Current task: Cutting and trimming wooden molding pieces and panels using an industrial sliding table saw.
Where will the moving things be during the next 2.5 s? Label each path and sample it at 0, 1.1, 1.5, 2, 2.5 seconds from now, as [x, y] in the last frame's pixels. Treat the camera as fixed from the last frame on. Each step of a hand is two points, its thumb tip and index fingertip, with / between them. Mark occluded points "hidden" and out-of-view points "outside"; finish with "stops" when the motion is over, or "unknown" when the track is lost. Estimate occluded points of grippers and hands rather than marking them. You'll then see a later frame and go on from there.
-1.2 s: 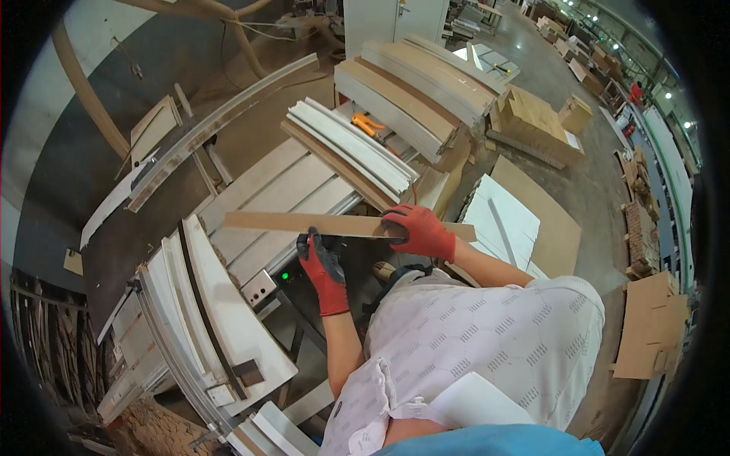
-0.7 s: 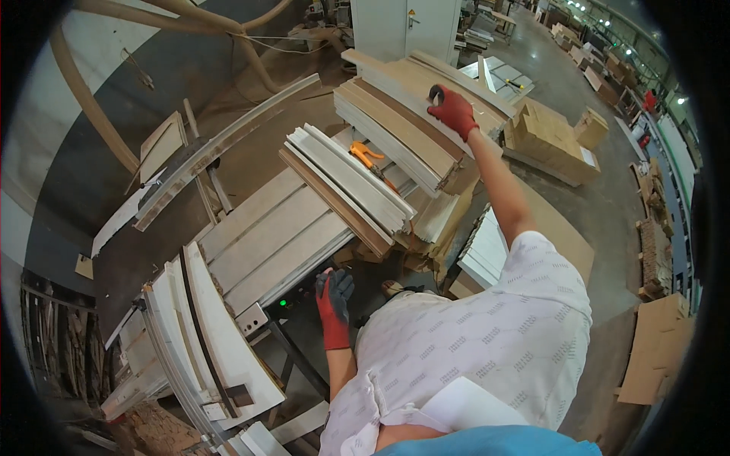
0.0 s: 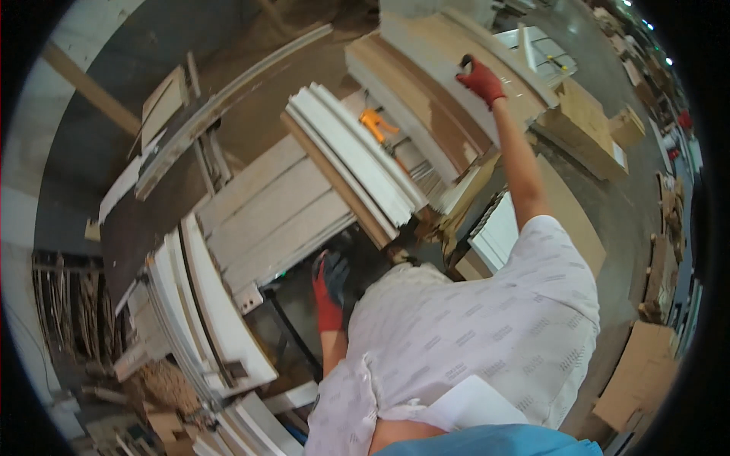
bundle of white molding strips: [354, 157] [335, 170] [336, 166] [352, 162] [350, 159]
left hand: [322, 263]/[326, 252] [349, 220]/[360, 217] [357, 211]/[361, 207] [364, 197]/[382, 196] [358, 195]/[376, 195]
right hand: [460, 76]/[465, 65] [395, 206]/[403, 201] [399, 208]/[399, 198] [407, 200]/[403, 195] [401, 202]/[400, 194]

